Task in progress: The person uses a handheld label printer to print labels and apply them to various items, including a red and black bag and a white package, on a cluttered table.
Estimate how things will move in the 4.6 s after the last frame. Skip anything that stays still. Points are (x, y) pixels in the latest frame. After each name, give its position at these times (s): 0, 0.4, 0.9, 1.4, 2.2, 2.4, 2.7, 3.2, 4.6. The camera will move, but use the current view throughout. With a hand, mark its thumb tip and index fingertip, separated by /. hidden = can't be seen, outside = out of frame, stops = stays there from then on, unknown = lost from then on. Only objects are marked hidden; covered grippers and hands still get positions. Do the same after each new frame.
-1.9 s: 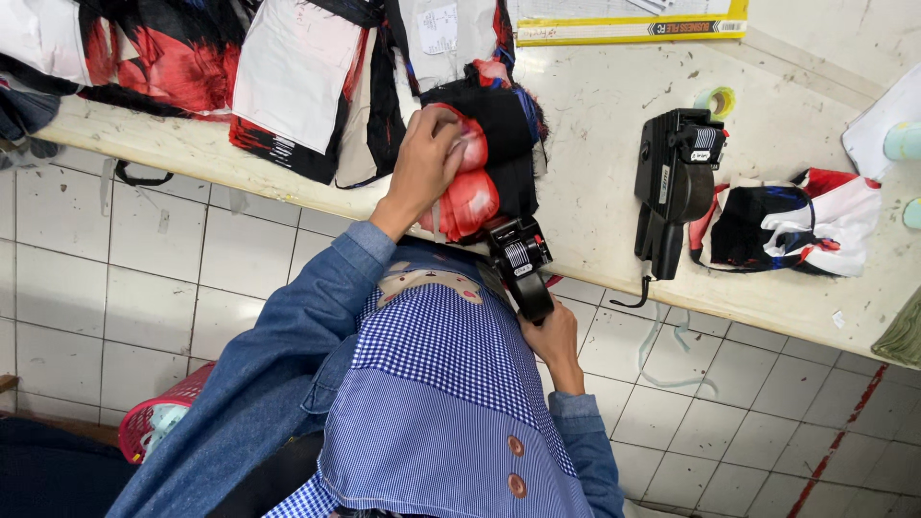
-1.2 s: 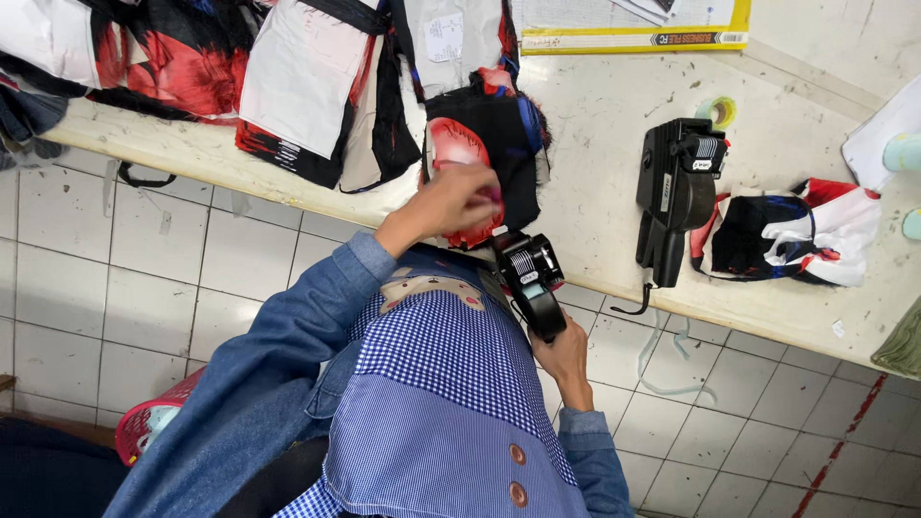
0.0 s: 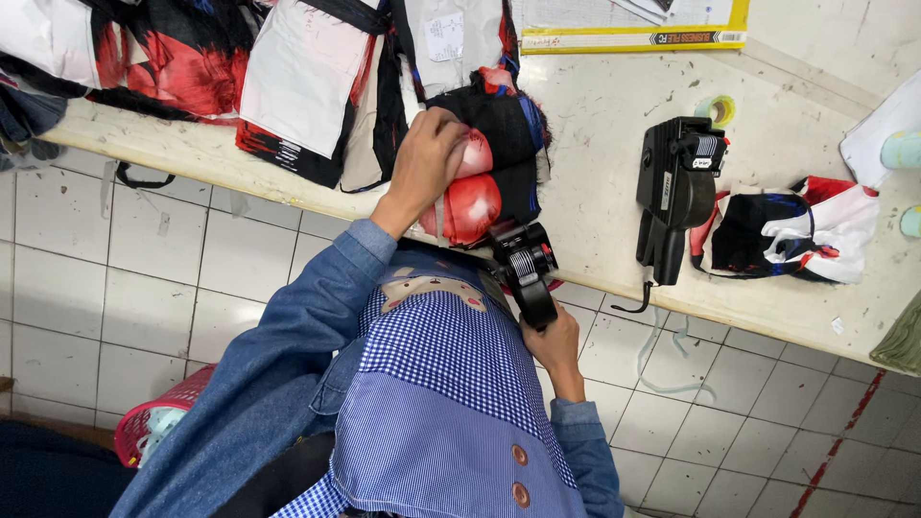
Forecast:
black handheld label gun: (525, 269) (530, 275) (532, 273) (528, 270) (534, 285) (523, 266) (537, 287) stops
left hand: (465, 146)/(462, 129) (468, 167)/(472, 142) (472, 169)/(477, 138) (473, 168)/(479, 144) (491, 230)/(498, 206) (470, 146)/(467, 129) (491, 211)/(492, 195) (486, 205)/(490, 185) (485, 246)/(495, 220)

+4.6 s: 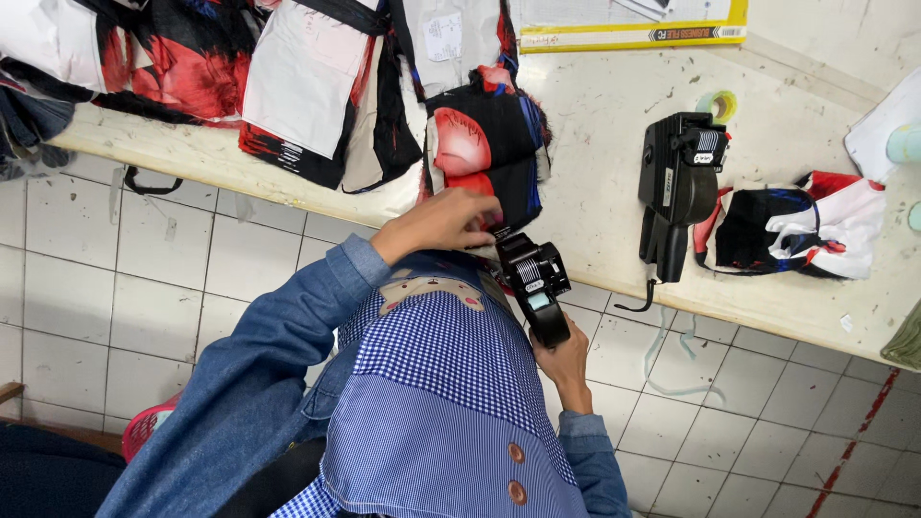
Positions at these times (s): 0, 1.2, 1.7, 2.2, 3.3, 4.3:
black handheld label gun: (535, 285) (528, 263) (524, 261) (519, 261) (526, 266) (526, 264)
left hand: (488, 244)/(497, 219) (472, 144)/(471, 124) (467, 143)/(460, 127) (466, 151)/(462, 133) (472, 154)/(472, 147) (486, 200)/(482, 179)

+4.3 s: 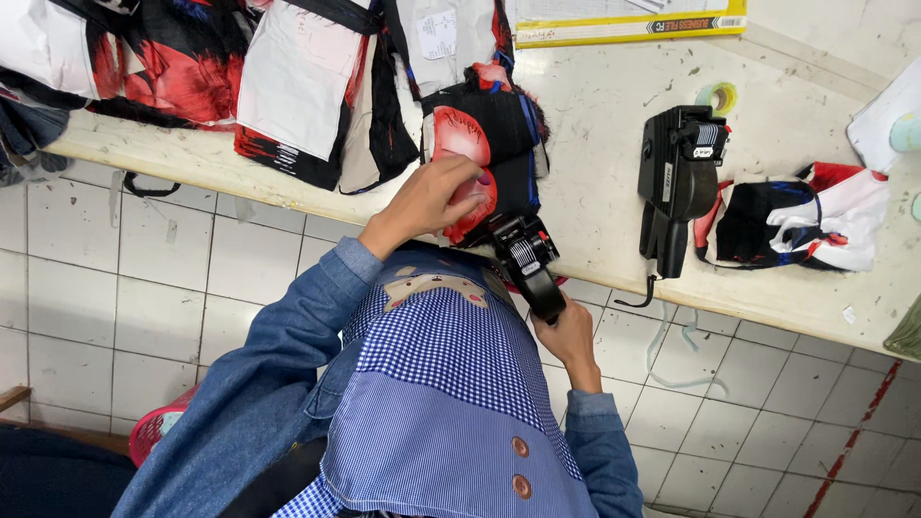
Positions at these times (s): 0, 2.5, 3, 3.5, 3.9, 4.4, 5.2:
black handheld label gun: (528, 263) (608, 206) (608, 206) (608, 206) (592, 225) (551, 275) (550, 274)
stack of red and black fabric pieces: (482, 163) (512, 182) (513, 187) (499, 184) (491, 182) (494, 174) (496, 171)
left hand: (487, 201)/(482, 180) (540, 142)/(549, 108) (528, 146)/(554, 111) (502, 162)/(523, 132) (490, 161)/(486, 145) (499, 208)/(501, 191) (497, 177)/(497, 176)

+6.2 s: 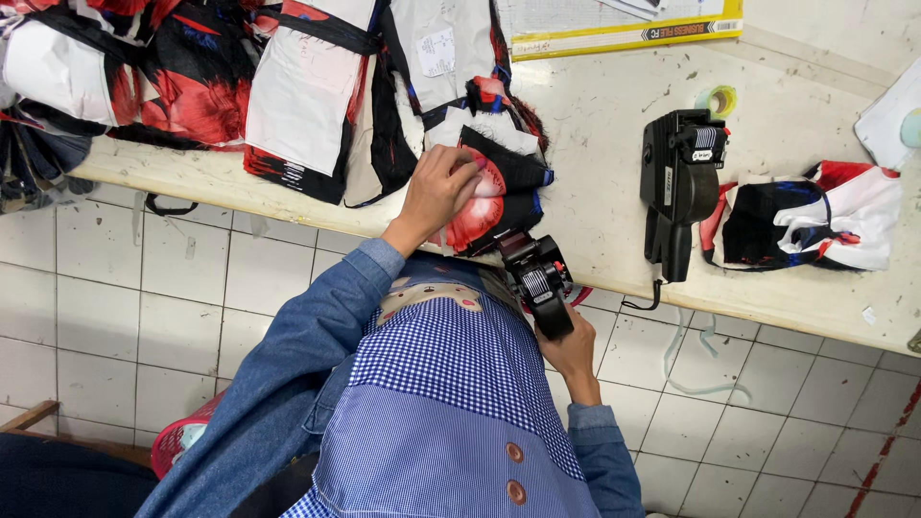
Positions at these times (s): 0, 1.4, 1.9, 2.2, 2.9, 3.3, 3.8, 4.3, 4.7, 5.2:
black handheld label gun: (538, 282) (534, 279) (534, 278) (532, 273) (534, 277) (531, 265) (529, 265) (528, 265) (533, 272) (538, 277)
left hand: (480, 177)/(475, 170) (494, 220)/(495, 201) (494, 220)/(489, 202) (483, 178)/(479, 175) (493, 213)/(490, 196) (488, 194)/(487, 187) (493, 202)/(485, 196) (488, 194)/(480, 188) (479, 177)/(473, 174) (481, 182)/(474, 180)

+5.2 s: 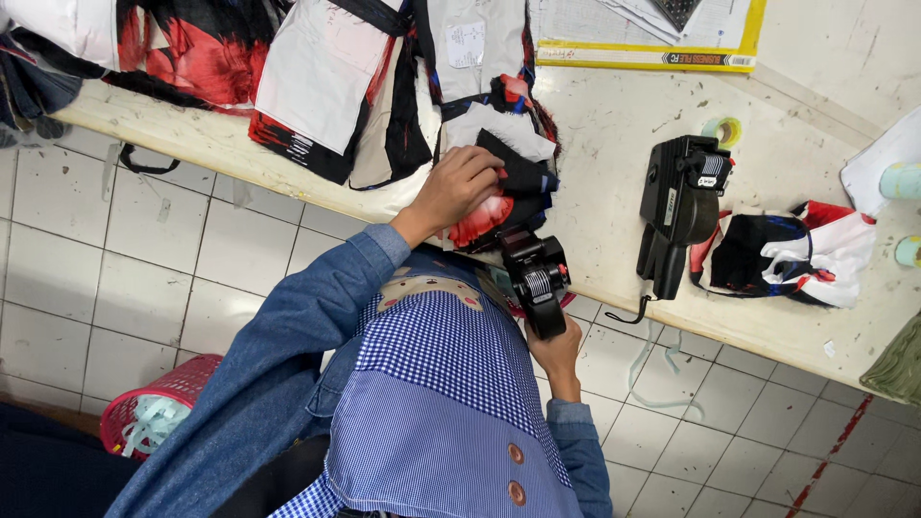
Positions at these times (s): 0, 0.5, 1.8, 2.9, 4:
black handheld label gun: (537, 281) (539, 282) (541, 283) (548, 282) (597, 245)
left hand: (497, 181)/(490, 178) (500, 175)/(490, 169) (494, 217)/(498, 199) (491, 209)/(491, 199) (504, 195)/(520, 153)
right hand: (528, 322)/(541, 320) (529, 323)/(543, 318) (534, 327)/(544, 334) (535, 332)/(547, 333) (568, 290)/(578, 299)

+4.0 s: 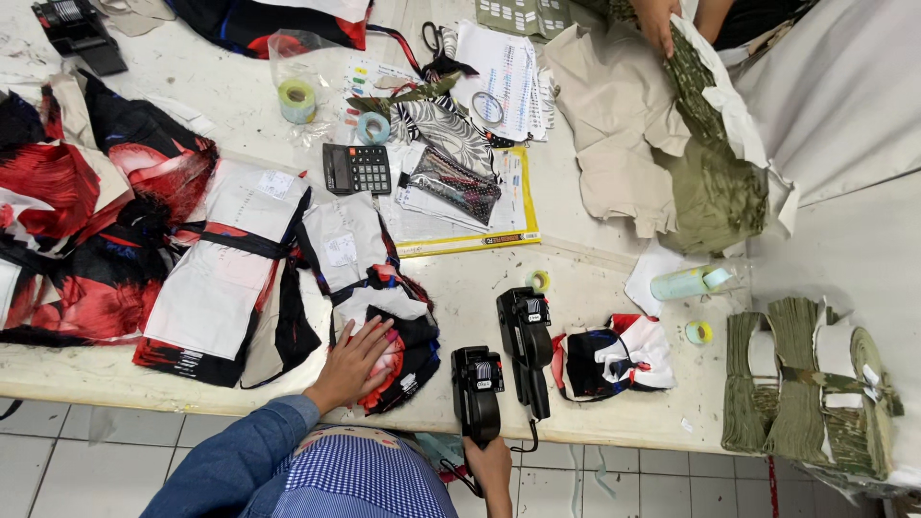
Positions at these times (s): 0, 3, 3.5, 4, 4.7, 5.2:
black handheld label gun: (478, 391) (495, 380) (495, 380) (495, 380) (483, 355) (492, 404)
stack of red and black fabric pieces: (391, 355) (391, 355) (391, 355) (391, 355) (391, 355) (419, 356)
left hand: (390, 369)/(396, 333) (406, 360)/(412, 342) (406, 359)/(416, 337) (403, 357)/(410, 341) (422, 347)/(429, 325) (419, 344)/(414, 334)

